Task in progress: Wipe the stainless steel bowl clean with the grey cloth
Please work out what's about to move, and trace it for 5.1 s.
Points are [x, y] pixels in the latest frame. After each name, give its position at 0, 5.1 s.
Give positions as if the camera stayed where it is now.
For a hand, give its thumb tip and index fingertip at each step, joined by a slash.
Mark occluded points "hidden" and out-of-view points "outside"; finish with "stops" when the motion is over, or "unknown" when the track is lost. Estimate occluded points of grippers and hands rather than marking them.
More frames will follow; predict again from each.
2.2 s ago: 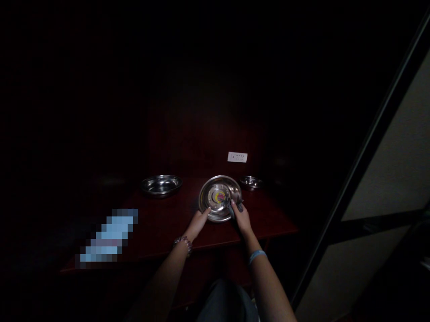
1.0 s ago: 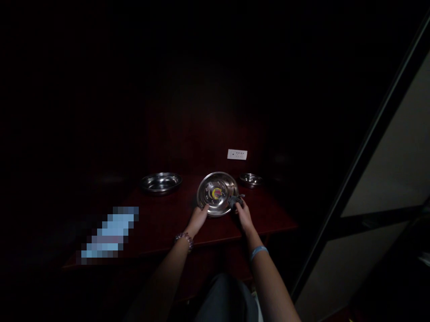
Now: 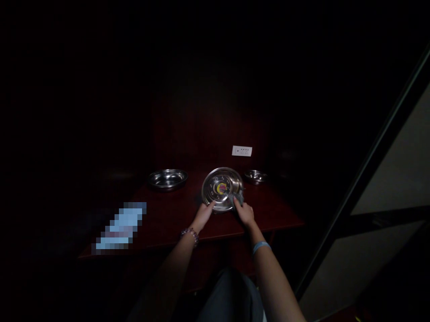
right hand: [234, 199]/[235, 208] [231, 198]/[231, 196]

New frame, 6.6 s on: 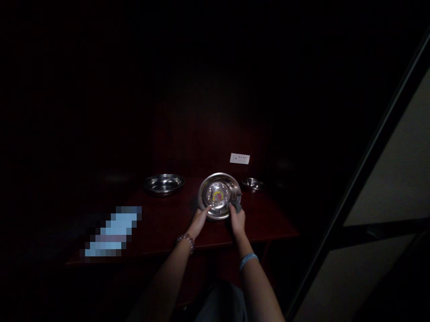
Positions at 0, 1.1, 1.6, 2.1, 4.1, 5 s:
right hand: [231, 205]/[229, 204] [231, 203]/[228, 206] [227, 206]/[224, 217] [236, 205]/[236, 204] stops

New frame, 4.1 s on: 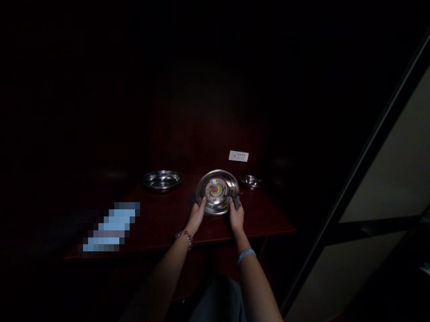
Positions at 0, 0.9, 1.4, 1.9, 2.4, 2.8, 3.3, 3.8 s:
left hand: [207, 198]/[209, 195] [206, 200]/[207, 198] [215, 202]/[210, 192] [213, 203]/[211, 197] [213, 203]/[211, 199] [207, 199]/[209, 197] [204, 195]/[207, 195] [214, 204]/[210, 194]

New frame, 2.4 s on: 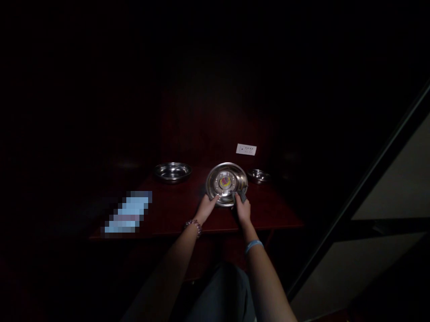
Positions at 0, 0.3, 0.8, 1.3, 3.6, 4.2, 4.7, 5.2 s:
grey cloth: [241, 196] [240, 196] [242, 195] [243, 195] [238, 198] [260, 198] [240, 187] [221, 185]
left hand: [220, 194]/[218, 190] [214, 190]/[216, 189] [212, 187]/[214, 186] [222, 195]/[218, 186] [219, 192]/[218, 187] [213, 191]/[214, 188] stops
right hand: [237, 194]/[235, 194] [235, 194]/[234, 194] [238, 194]/[235, 194] [239, 194]/[237, 193] [234, 195]/[232, 199] [257, 195]/[263, 197] [240, 195]/[242, 181] [227, 191]/[223, 181]

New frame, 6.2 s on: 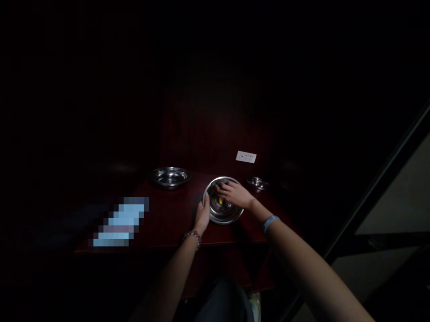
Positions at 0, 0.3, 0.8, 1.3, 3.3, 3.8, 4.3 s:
grey cloth: [216, 190] [234, 187] [223, 215] [219, 218] [253, 198] [250, 210] [255, 214]
right hand: [224, 197]/[217, 198] [236, 198]/[226, 199] [226, 217]/[224, 214] [227, 217]/[219, 217] [259, 204]/[255, 199] [254, 213]/[263, 200] [221, 224]/[216, 210]

